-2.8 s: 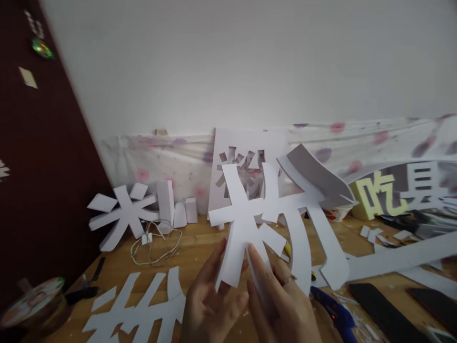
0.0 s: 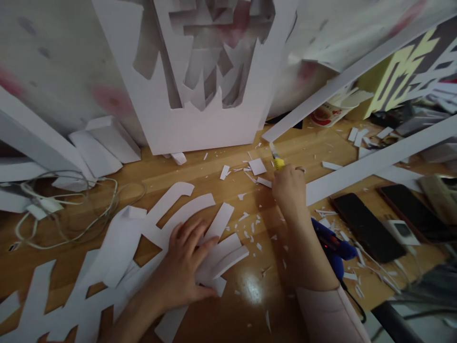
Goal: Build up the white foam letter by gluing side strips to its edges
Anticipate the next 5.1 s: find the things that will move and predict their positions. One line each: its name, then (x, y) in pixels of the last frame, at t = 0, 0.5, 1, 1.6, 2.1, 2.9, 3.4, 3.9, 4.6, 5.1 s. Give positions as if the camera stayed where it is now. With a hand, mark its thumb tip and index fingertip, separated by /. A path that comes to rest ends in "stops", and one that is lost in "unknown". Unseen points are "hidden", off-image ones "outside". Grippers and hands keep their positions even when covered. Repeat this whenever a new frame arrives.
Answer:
white foam letter with side strips: (163, 250) (167, 244) (153, 261) (161, 274) (163, 273) (159, 273) stops
yellow utility knife: (279, 164) (272, 213) (270, 248) (249, 277) (247, 271) (248, 271) (248, 270) (246, 266) (243, 260) (246, 270)
left hand: (213, 295)/(217, 238) (207, 267)/(211, 228) (200, 249)/(201, 224) (224, 258)/(235, 249) (226, 258)/(235, 247) stops
right hand: (279, 175)/(277, 175) (269, 220)/(266, 228) (260, 239)/(253, 241) (246, 289)/(240, 254) (247, 286)/(241, 250) unknown

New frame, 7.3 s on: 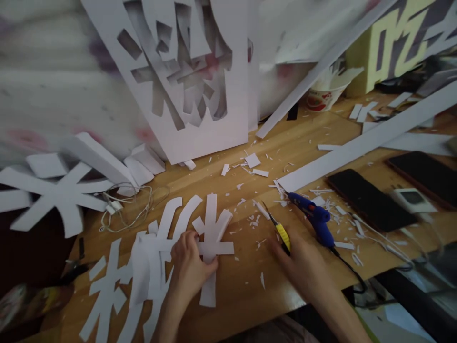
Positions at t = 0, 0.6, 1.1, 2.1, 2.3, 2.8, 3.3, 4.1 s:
white foam letter with side strips: (179, 246) (165, 221) (166, 212) (158, 208) (158, 210) (159, 210) (152, 205) (147, 205)
yellow utility knife: (282, 234) (260, 238) (251, 226) (211, 283) (233, 252) (231, 261) (227, 234) (222, 232)
left hand: (209, 253)/(200, 232) (191, 231)/(181, 203) (193, 222)/(185, 196) (180, 212)/(170, 186) (179, 213)/(170, 187) (182, 216)/(173, 189) (178, 215)/(165, 185) (175, 217)/(159, 186)
right hand: (270, 237)/(274, 232) (265, 248)/(248, 232) (254, 233)/(244, 219) (227, 293)/(197, 272) (236, 265)/(222, 246) (236, 269)/(226, 250) (228, 248)/(222, 233) (224, 244)/(219, 231)

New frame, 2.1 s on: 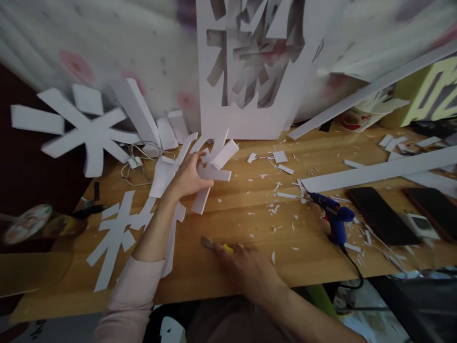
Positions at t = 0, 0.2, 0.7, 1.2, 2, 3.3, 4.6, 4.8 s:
white foam letter with side strips: (191, 171) (190, 173) (191, 174) (195, 165) (196, 161) (203, 160) (188, 169) (183, 169)
yellow utility knife: (226, 250) (248, 230) (246, 237) (249, 213) (245, 210) (245, 226) (229, 212) (255, 204)
left hand: (210, 181)/(206, 155) (209, 182)/(206, 156) (211, 185)/(207, 159) (215, 181)/(211, 150) (215, 181)/(212, 148) (221, 180)/(221, 144) (213, 190)/(206, 151) (208, 191)/(201, 151)
right hand: (239, 261)/(214, 238) (250, 241)/(238, 223) (250, 244)/(241, 227) (249, 224)/(242, 211) (246, 219)/(239, 209) (255, 226)/(245, 216) (239, 219)/(226, 208) (257, 214)/(247, 199)

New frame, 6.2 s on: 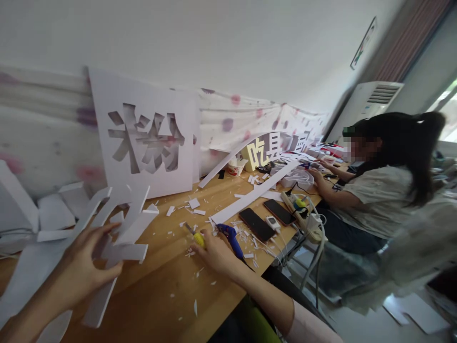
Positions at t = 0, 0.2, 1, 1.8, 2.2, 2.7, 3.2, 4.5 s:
white foam letter with side strips: (96, 238) (103, 249) hidden (113, 289) stops
yellow utility knife: (198, 239) (216, 251) (219, 247) (202, 254) (203, 255) (211, 256) (210, 248) (200, 276)
left hand: (121, 253)/(124, 224) (126, 261)/(135, 232) unknown
right hand: (192, 247)/(196, 239) (205, 236)/(204, 239) (213, 234)/(217, 250) (194, 257)/(196, 263) (195, 256)/(198, 265) (200, 254)/(202, 266) (203, 249)/(205, 255) (251, 224)/(261, 211)

